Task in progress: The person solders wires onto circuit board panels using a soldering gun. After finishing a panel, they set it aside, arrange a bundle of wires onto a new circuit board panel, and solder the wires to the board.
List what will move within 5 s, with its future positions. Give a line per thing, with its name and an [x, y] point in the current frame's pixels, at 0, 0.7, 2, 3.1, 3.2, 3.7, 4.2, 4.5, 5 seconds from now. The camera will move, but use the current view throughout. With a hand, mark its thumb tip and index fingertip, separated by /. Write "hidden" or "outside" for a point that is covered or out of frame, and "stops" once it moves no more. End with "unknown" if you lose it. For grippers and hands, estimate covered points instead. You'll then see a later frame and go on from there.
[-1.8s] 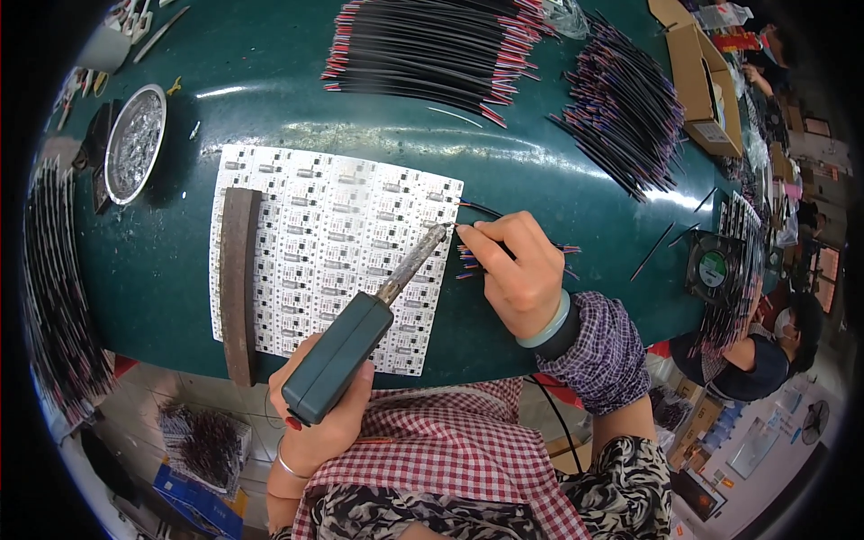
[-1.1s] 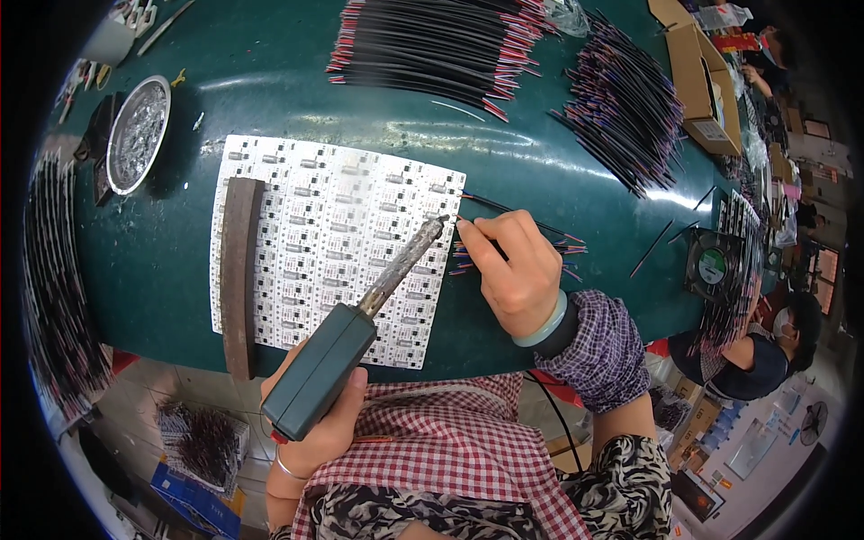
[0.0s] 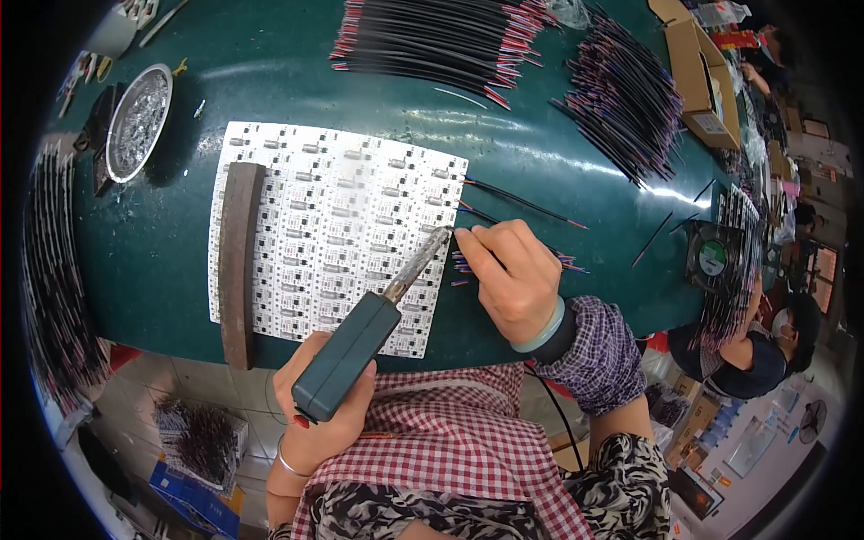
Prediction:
dark green soldering gun: [352, 348] [349, 354] [350, 367] [350, 372] [349, 372] [324, 379] [328, 381] [343, 382] [335, 386]
handful of black wires with blue tips: [520, 263] [520, 262] [512, 285] [511, 283] [510, 283] [510, 287] [508, 314] stops
left hand: [367, 370]/[358, 355] [363, 374]/[354, 360] [365, 386]/[354, 372] [363, 392]/[354, 377] [363, 391]/[353, 378] [353, 392]/[339, 374] [352, 395]/[341, 374] [359, 399]/[350, 383] [353, 402]/[344, 386]
right hand: [486, 262]/[468, 230] [478, 263]/[469, 235] [483, 288]/[460, 254] [475, 285]/[463, 257] [473, 286]/[462, 259] [475, 291]/[464, 261] [481, 306]/[457, 271] [481, 311]/[453, 277] [479, 310]/[453, 278]

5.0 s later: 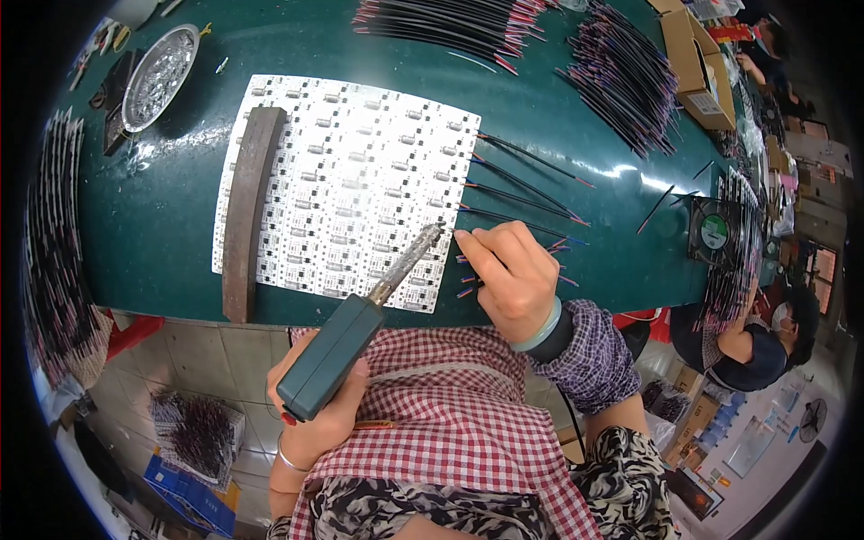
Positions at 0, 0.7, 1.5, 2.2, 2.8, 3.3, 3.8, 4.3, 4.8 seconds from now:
dark green soldering gun: [337, 348] [346, 353] [339, 348] [328, 353] [331, 357] [347, 357] [338, 363] [340, 368] [320, 374]
handful of black wires with blue tips: [516, 269] [518, 257] [521, 251] [522, 252] [509, 285] stops
left hand: [357, 366]/[348, 348] [362, 371]/[350, 353] [358, 369]/[350, 345] [358, 369]/[346, 354] [355, 376]/[343, 353] [361, 380]/[354, 362] [357, 382]/[349, 358] [358, 384]/[349, 367] [352, 387]/[337, 371]
right hand: [490, 268]/[465, 229] [486, 259]/[467, 230] [485, 251]/[468, 231] [486, 251]/[468, 230] [482, 280]/[462, 245] [478, 281]/[463, 254] [479, 277]/[463, 253] [480, 280]/[460, 254] [480, 285]/[460, 240]

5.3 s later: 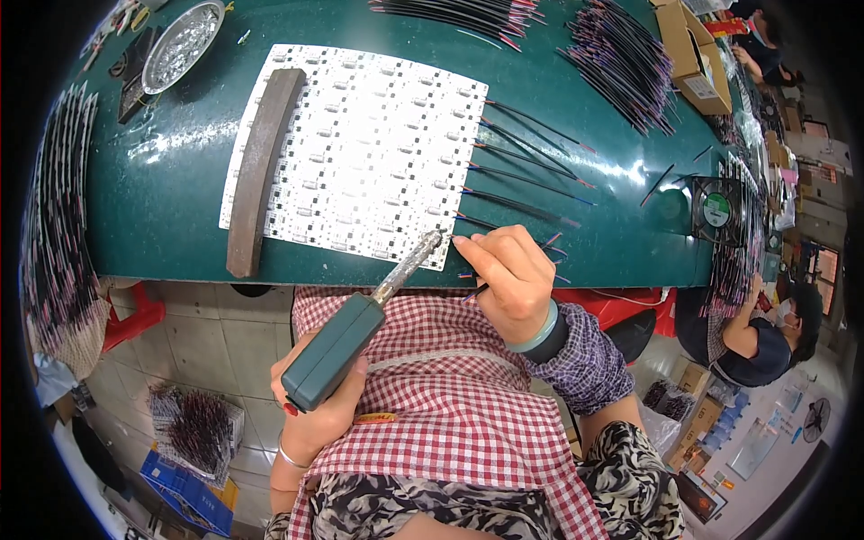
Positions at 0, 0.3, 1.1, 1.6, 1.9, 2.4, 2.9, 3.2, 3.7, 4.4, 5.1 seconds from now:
dark green soldering gun: [339, 346] [347, 346] [346, 353] [316, 360] [314, 360] [330, 361] [345, 362] [333, 368] [343, 365] [275, 353] [266, 290]
handful of black wires with blue tips: [512, 265] [511, 265] [514, 260] [514, 262] [511, 263] [507, 279] [507, 279] [506, 279] [506, 276] [530, 274] hidden
left hand: [360, 364]/[352, 343] [361, 367]/[353, 352] [360, 371]/[354, 357] [349, 375]/[337, 354] [348, 375]/[338, 356] [353, 378]/[345, 362] [359, 382]/[352, 366] [354, 383]/[346, 366] [358, 383]/[351, 368] [324, 372]/[304, 339] [314, 307]/[284, 270]
right hand: [484, 267]/[467, 238] [482, 269]/[466, 240] [481, 265]/[466, 240] [479, 262]/[466, 241] [481, 262]/[460, 225] [487, 282]/[458, 257] [479, 278]/[457, 260] [473, 280]/[459, 260] [473, 277]/[460, 261] [511, 262]/[491, 244] [442, 24]/[437, 6]

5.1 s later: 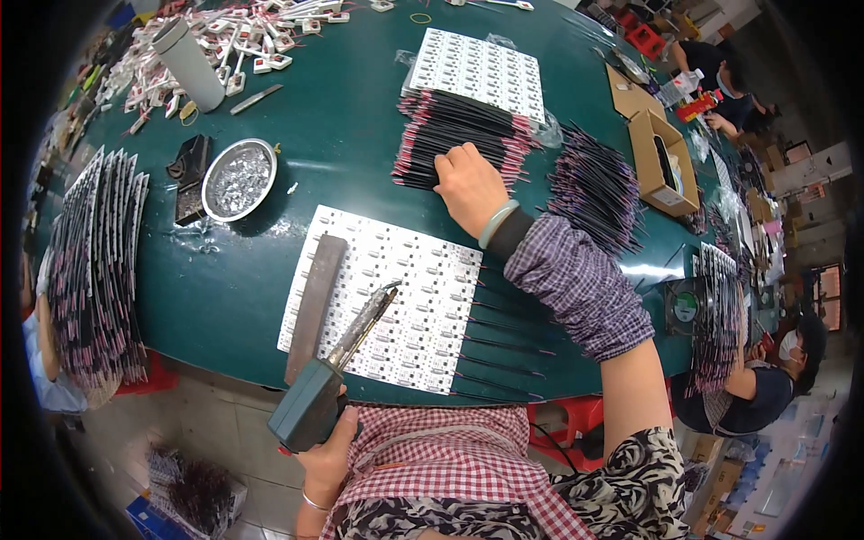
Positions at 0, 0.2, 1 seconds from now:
left hand: [349, 413]/[326, 384] [346, 407]/[323, 379] [337, 399]/[314, 371]

